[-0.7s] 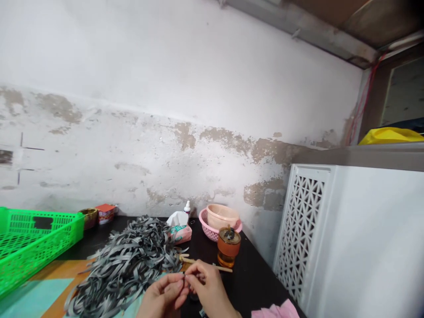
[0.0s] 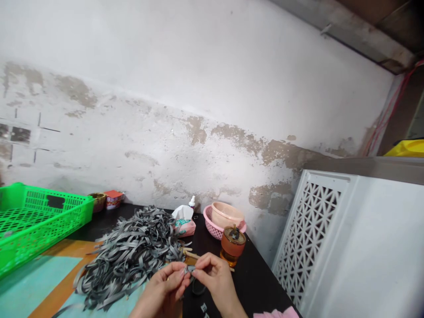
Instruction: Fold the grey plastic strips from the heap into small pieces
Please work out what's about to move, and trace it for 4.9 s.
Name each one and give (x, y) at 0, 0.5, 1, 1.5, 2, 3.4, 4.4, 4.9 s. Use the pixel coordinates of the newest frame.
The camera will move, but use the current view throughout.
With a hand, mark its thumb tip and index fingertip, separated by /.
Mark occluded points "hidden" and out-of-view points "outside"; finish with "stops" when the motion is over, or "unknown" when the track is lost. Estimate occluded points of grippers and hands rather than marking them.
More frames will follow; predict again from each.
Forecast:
grey plastic strip: (189, 269) (188, 272) (186, 274) (191, 277) (190, 281) (191, 288) (190, 270) (193, 277)
left hand: (190, 273)/(186, 269) (191, 272)/(189, 271) (190, 272)/(191, 274) (191, 277)/(190, 279) (192, 283)/(192, 284) (195, 287)/(193, 288) (190, 277)/(192, 265) (198, 279)/(198, 283)
right hand: (194, 274)/(198, 274) (192, 278)/(195, 278) (190, 276)/(189, 276) (189, 285)/(189, 274) (194, 290)/(192, 285) (190, 296)/(194, 293) (193, 281)/(199, 278) (195, 277)/(193, 271)

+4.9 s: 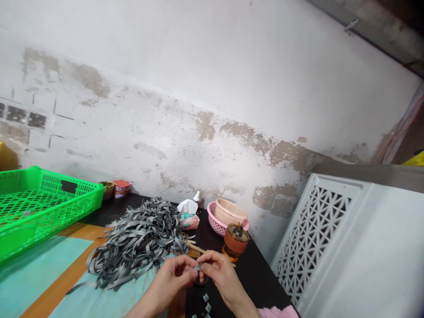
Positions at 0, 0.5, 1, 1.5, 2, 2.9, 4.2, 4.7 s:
grey plastic strip: (198, 268) (197, 271) (196, 270) (196, 269) (196, 268) (196, 267) (184, 251) hidden
left hand: (204, 270)/(203, 273) (202, 275)/(199, 274) (200, 275)/(200, 276) (201, 270)/(203, 270) (203, 270)/(202, 270) (200, 266)/(194, 272) (181, 245)/(180, 244) unknown
right hand: (200, 268)/(198, 262) (196, 275)/(200, 267) (194, 275)/(200, 263) (200, 271)/(207, 260) (202, 270)/(207, 265) (197, 271)/(202, 264) (194, 269)/(188, 265) (191, 277)/(186, 278)

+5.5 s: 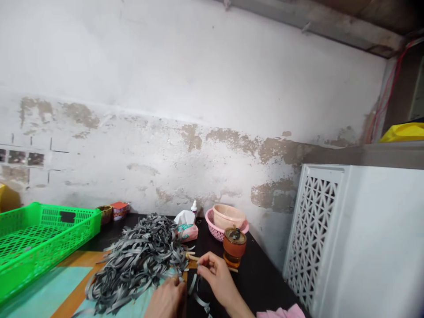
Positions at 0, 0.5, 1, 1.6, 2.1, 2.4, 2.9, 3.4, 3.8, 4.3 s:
grey plastic strip: (196, 288) (193, 293) (188, 284) (188, 289) (186, 298) (186, 295) (188, 291) (188, 289) (186, 291) (183, 289)
left hand: (180, 298)/(187, 303) (185, 273)/(181, 273) (184, 278)/(180, 265) (187, 289)/(185, 276) (190, 294)/(188, 286) (190, 293)/(188, 283) (188, 290)/(187, 281) (184, 287)/(184, 280) (185, 290)/(183, 285) (184, 283)/(182, 283)
right hand: (198, 268)/(198, 268) (186, 281)/(188, 280) (188, 283)/(191, 279) (188, 293)/(192, 288) (184, 301)/(192, 285) (183, 304)/(192, 285) (184, 296)/(193, 284) (191, 296)/(189, 290) (190, 297)/(188, 297) (187, 286)/(188, 292)

